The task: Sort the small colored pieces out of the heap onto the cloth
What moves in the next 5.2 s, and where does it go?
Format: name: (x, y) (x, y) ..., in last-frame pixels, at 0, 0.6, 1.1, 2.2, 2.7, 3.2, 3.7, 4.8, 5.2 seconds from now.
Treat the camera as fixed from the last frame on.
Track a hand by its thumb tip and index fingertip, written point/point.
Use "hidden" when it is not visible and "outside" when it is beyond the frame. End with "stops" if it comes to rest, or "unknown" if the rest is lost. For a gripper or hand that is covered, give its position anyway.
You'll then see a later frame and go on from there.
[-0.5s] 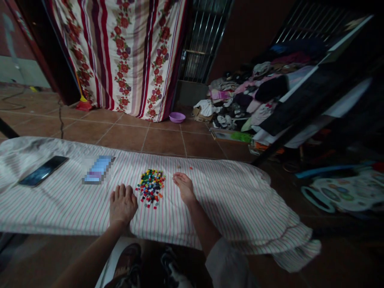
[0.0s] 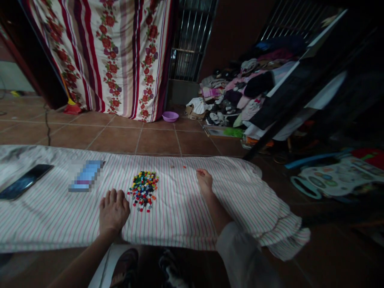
right hand: (197, 173)/(196, 171) (198, 168)/(195, 166) (199, 170)/(196, 168) (141, 184)/(138, 184) (136, 179)/(138, 180) (137, 177)/(135, 179) (136, 178)/(135, 180) (146, 176)/(143, 175) (176, 175)/(175, 171)

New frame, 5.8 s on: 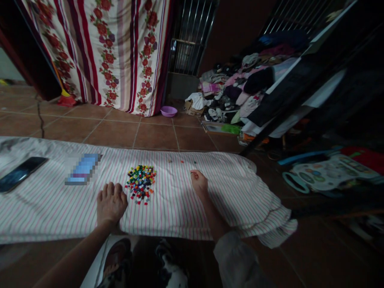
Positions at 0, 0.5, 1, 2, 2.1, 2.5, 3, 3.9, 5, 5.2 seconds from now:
right hand: (193, 175)/(190, 173) (183, 175)/(180, 172) (196, 172)/(193, 171) (197, 165)/(194, 162) (198, 165)/(194, 162) (191, 164)/(190, 161) (154, 177)/(149, 175) (152, 183)/(144, 179) (152, 178)/(147, 178) (150, 179)/(147, 179)

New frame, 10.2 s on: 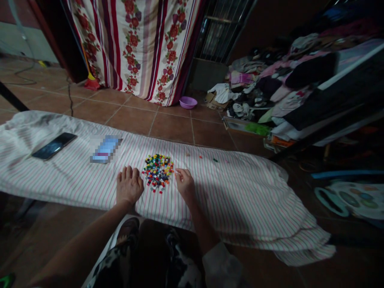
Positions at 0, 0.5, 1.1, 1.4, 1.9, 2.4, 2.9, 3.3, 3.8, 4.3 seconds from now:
small orange piece: (175, 171) (174, 171) (172, 172) (174, 173) (183, 170) (185, 171) (200, 161) stops
right hand: (178, 175)/(174, 170) (176, 176)/(175, 169) (179, 177)/(174, 173) (178, 178)/(174, 174) (183, 177)/(181, 171) (184, 176)/(183, 170) (199, 165)/(199, 160) (201, 159)/(200, 156) (201, 159)/(201, 156) (169, 167)/(168, 168)

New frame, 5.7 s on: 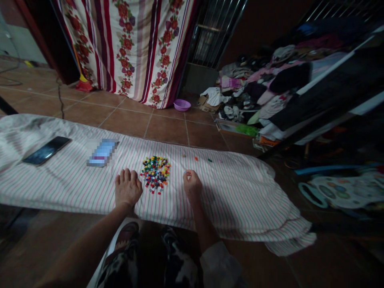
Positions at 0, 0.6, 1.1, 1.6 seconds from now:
right hand: (187, 175)/(186, 173) (190, 175)/(188, 172) (165, 161)/(164, 157) (152, 159)/(150, 156)

